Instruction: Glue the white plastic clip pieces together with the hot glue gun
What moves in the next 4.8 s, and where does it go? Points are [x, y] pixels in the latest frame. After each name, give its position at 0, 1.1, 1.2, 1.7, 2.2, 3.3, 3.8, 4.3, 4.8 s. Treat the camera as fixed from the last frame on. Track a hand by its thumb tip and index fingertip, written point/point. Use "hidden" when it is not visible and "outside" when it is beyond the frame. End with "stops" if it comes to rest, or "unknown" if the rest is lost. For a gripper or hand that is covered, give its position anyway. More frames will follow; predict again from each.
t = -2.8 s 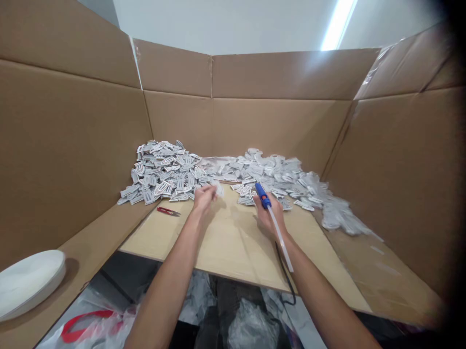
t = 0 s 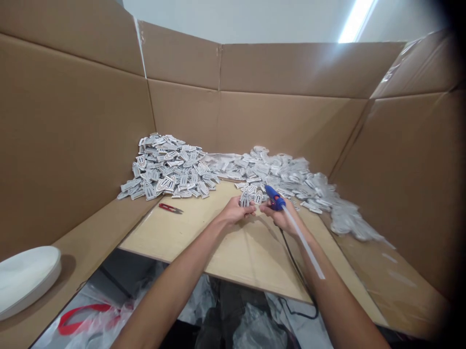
blue hot glue gun: [275, 199] [262, 201] [260, 201] [264, 200] [262, 201] [258, 199] [265, 201] stops
white plastic clip: [245, 202] [250, 206] [250, 206] [239, 200] [241, 196] [236, 193] [242, 200] stops
left hand: [259, 208]/[253, 205] [261, 210]/[260, 206] [262, 209]/[260, 206] [243, 194]/[240, 196] [248, 199]/[244, 192] [243, 195]/[235, 193] [245, 194]/[241, 199] stops

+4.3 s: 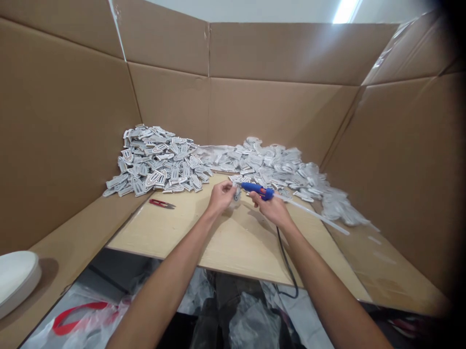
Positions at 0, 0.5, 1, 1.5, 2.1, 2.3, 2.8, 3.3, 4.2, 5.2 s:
blue hot glue gun: [258, 191] [259, 191] [247, 196] [265, 187] [263, 188] [269, 186] [262, 187] [266, 186] [257, 190] [265, 187]
white plastic clip: [237, 192] [235, 192] [235, 194] [244, 195] [245, 200] [245, 199] [247, 202] [247, 200] [246, 198] [244, 194]
left hand: [239, 186]/[237, 191] [239, 187]/[236, 192] [239, 188]/[237, 193] [245, 191]/[243, 196] [247, 194]/[246, 200] [246, 194]/[245, 200] [252, 195]/[249, 201] [251, 193]/[248, 200] [248, 194]/[247, 199] [244, 189]/[242, 194]
right hand: [250, 191]/[254, 202] [249, 191]/[253, 202] [245, 199]/[250, 201] [249, 193]/[251, 192] [251, 194]/[256, 196] [252, 191]/[259, 194] [246, 194]/[254, 195] [256, 192]/[258, 193] [249, 197]/[253, 197] [252, 193]/[257, 193]

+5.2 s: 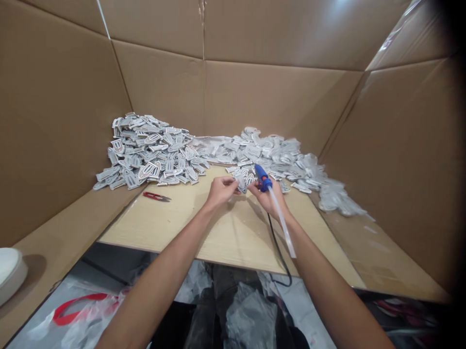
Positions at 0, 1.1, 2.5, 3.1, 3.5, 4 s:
blue hot glue gun: [263, 178] [264, 180] [304, 185] [283, 181] [260, 182] [261, 189]
left hand: [241, 180]/[240, 186] [246, 182]/[242, 188] [238, 184]/[237, 188] [230, 176]/[224, 172] [243, 193]/[251, 185] [234, 186]/[232, 184]
right hand: [250, 185]/[255, 185] [246, 187]/[252, 189] [286, 173]/[294, 180] [267, 182]/[273, 184] [257, 188]/[257, 185] [256, 206]/[257, 199]

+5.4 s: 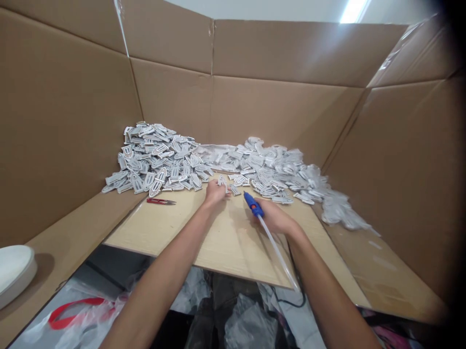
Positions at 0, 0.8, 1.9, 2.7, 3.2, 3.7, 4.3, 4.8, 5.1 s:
blue hot glue gun: [253, 205] [263, 189] [260, 191] [258, 190] [261, 190] [260, 191] [259, 191] [261, 189] [271, 187]
white plastic clip: [223, 182] [248, 197] [247, 196] [246, 196] [238, 189] [238, 189] [237, 189] [235, 189] [239, 193]
left hand: [229, 185]/[227, 182] [255, 207]/[257, 196] [247, 203]/[253, 194] [254, 194]/[253, 190] [247, 198]/[248, 188] [248, 198]/[248, 186] [248, 196]/[246, 188] [246, 195]/[239, 189] [243, 189]/[239, 191]
right hand: [254, 219]/[253, 212] [254, 192]/[256, 195] [251, 196]/[254, 197] [248, 194]/[256, 196] [257, 186]/[255, 202] [254, 188]/[258, 205] [250, 190]/[255, 204] [254, 188]/[258, 195] [264, 183]/[262, 197]

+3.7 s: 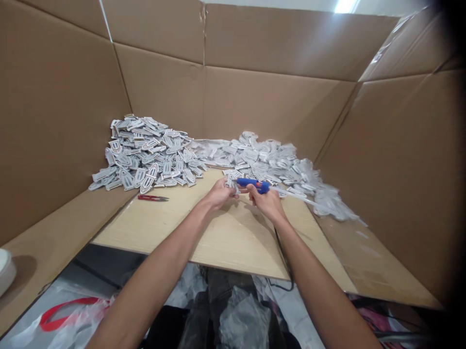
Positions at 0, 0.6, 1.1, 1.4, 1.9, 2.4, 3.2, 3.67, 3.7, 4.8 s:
blue hot glue gun: [254, 185] [253, 185] [255, 183] [264, 181] [260, 185] [259, 185] [259, 183] [260, 181] [260, 182] [239, 190]
left hand: [242, 192]/[242, 181] [243, 191]/[240, 182] [240, 190]/[233, 184] [237, 184]/[233, 186] [235, 184]/[236, 187] [235, 184]/[235, 187] [231, 189]/[229, 192] [213, 164]/[210, 160] [218, 170]/[216, 164] [223, 183]/[219, 183]
right hand: [248, 182]/[252, 199] [244, 185]/[249, 198] [248, 182]/[252, 189] [258, 177]/[256, 192] [253, 181]/[255, 199] [251, 182]/[258, 201] [250, 184]/[257, 190] [252, 181]/[257, 191] [251, 181]/[257, 191] [234, 203]/[236, 199]

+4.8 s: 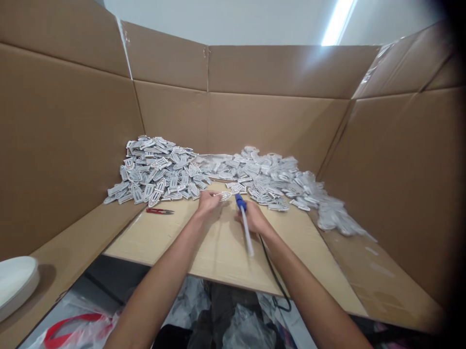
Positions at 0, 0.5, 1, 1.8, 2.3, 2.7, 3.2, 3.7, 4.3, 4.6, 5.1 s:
blue hot glue gun: [241, 204] [259, 194] [256, 194] [256, 194] [249, 198] [255, 195] [252, 199] [252, 198] [248, 196] [257, 196] [253, 198]
white plastic clip: [224, 196] [238, 198] [241, 206] [241, 201] [238, 203] [235, 200] [231, 194] [232, 193] [229, 193] [230, 202] [233, 202]
left hand: [226, 196]/[222, 196] [240, 200]/[238, 194] [252, 215]/[252, 203] [246, 206]/[246, 202] [244, 211]/[245, 203] [240, 197]/[239, 198] [237, 200]/[235, 193] [238, 200]/[235, 194] [237, 202]/[230, 193] [233, 195]/[228, 197] [235, 196]/[234, 196]
right hand: [236, 216]/[238, 213] [245, 196]/[246, 195] [245, 195]/[247, 197] [247, 194]/[251, 201] [244, 199]/[247, 205] [245, 195]/[250, 202] [243, 197]/[248, 209] [243, 197]/[248, 210] [241, 201]/[245, 204] [249, 193]/[253, 204] [247, 196]/[251, 210]

